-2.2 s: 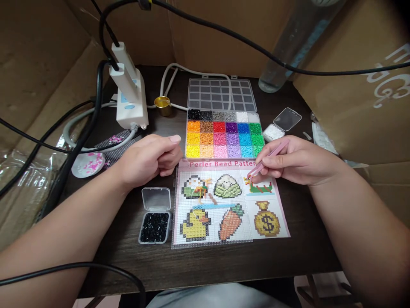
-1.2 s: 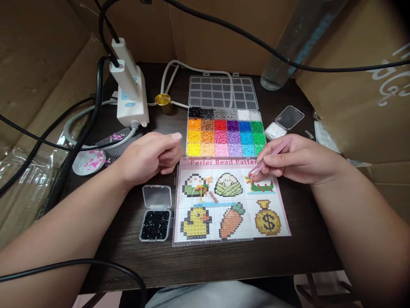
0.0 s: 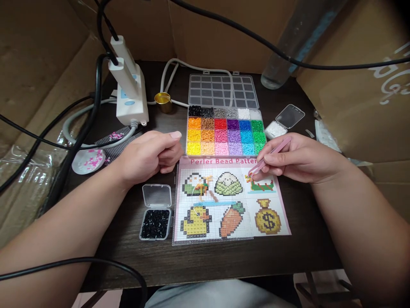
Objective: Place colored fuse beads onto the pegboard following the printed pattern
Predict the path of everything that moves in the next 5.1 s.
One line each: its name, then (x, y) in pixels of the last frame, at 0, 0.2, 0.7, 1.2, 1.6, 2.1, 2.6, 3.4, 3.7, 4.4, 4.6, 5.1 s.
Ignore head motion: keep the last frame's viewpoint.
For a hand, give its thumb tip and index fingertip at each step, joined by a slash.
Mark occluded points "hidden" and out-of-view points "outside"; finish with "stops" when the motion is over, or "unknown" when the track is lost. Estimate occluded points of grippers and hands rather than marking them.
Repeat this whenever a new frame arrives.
pink tweezers: (269, 157) (269, 156) (268, 159) (265, 148) (266, 139) (246, 139) (232, 129) (230, 138) (230, 138) (218, 160) (219, 168) (217, 173)
right hand: (266, 161)/(261, 163) (266, 162)/(262, 164) (264, 164)/(260, 163) (259, 150)/(255, 150) (236, 142)/(236, 139) (233, 142)/(228, 138) (213, 131)/(212, 131) (216, 137)/(217, 138) (216, 137)/(217, 138) (200, 163)/(203, 164) (199, 176)/(202, 176) (201, 183)/(200, 183)

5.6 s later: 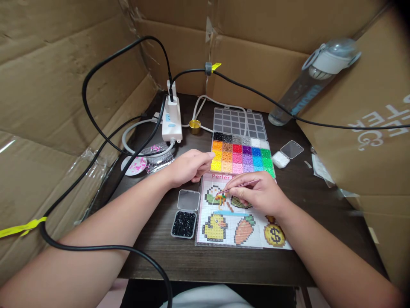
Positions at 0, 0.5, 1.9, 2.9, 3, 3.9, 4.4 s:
pink tweezers: (239, 186) (239, 185) (285, 149) (239, 184) (239, 184) (268, 155) (262, 149)
right hand: (228, 191)/(224, 191) (226, 193)/(224, 191) (281, 146)/(288, 151) (229, 189)/(227, 189) (229, 189)/(227, 189) (257, 154)/(254, 155) (251, 148)/(249, 146)

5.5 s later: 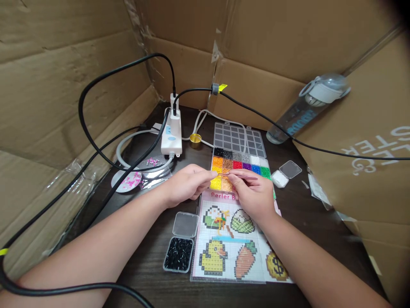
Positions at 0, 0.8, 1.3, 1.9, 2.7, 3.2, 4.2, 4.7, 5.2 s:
pink tweezers: (240, 175) (240, 175) (240, 174) (256, 172) (245, 210) (243, 210) (303, 170) (300, 173) (290, 176)
left hand: (217, 173)/(196, 185) (216, 174)/(197, 186) (219, 174)/(196, 185) (219, 174)/(197, 185) (218, 174)/(199, 186) (218, 174)/(197, 185) (215, 172)/(193, 181) (222, 179)/(197, 186) (221, 181)/(198, 187)
right hand: (230, 175)/(227, 175) (231, 173)/(229, 174) (231, 172)/(229, 173) (245, 172)/(242, 173) (232, 212)/(230, 213) (231, 214)/(228, 214) (301, 160)/(296, 165) (292, 165)/(290, 166) (281, 171)/(279, 169)

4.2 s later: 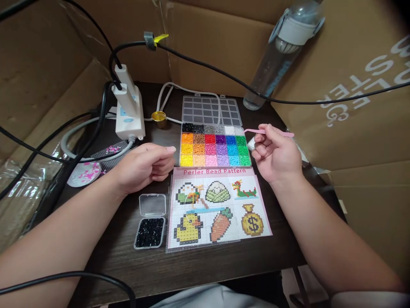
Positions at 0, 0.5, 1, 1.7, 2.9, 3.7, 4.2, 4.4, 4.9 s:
pink tweezers: (268, 132) (266, 136) (255, 141) (258, 140) (256, 141) (254, 142) (248, 158) (216, 179) (211, 182)
left hand: (175, 151)/(149, 164) (181, 156)/(153, 169) (180, 159)/(153, 170) (182, 164)/(156, 170) (184, 164)/(153, 161) (184, 164)/(154, 162) (185, 165)/(155, 162) stops
right hand: (265, 121)/(262, 128) (257, 129)/(256, 131) (245, 138)/(245, 136) (246, 136)/(246, 135) (244, 138)/(244, 136) (242, 140)/(243, 138) (229, 158)/(226, 154) (205, 184)/(203, 180) (197, 192)/(195, 188)

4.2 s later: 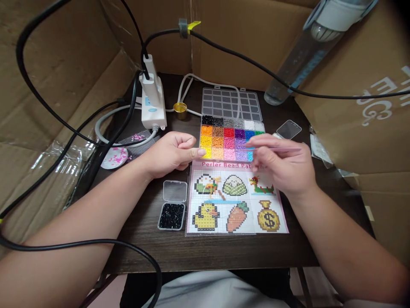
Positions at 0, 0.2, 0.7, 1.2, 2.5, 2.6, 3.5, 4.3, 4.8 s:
pink tweezers: (274, 150) (238, 170) (232, 172) (231, 173) (272, 133) (271, 133) (269, 137) (231, 170) (231, 169)
right hand: (254, 149)/(250, 145) (227, 173)/(225, 169) (218, 181)/(215, 177) (217, 181)/(215, 178) (266, 130)/(265, 133) (265, 131)/(264, 133) (259, 139)/(258, 139) (219, 176)/(217, 174) (220, 174)/(219, 172)

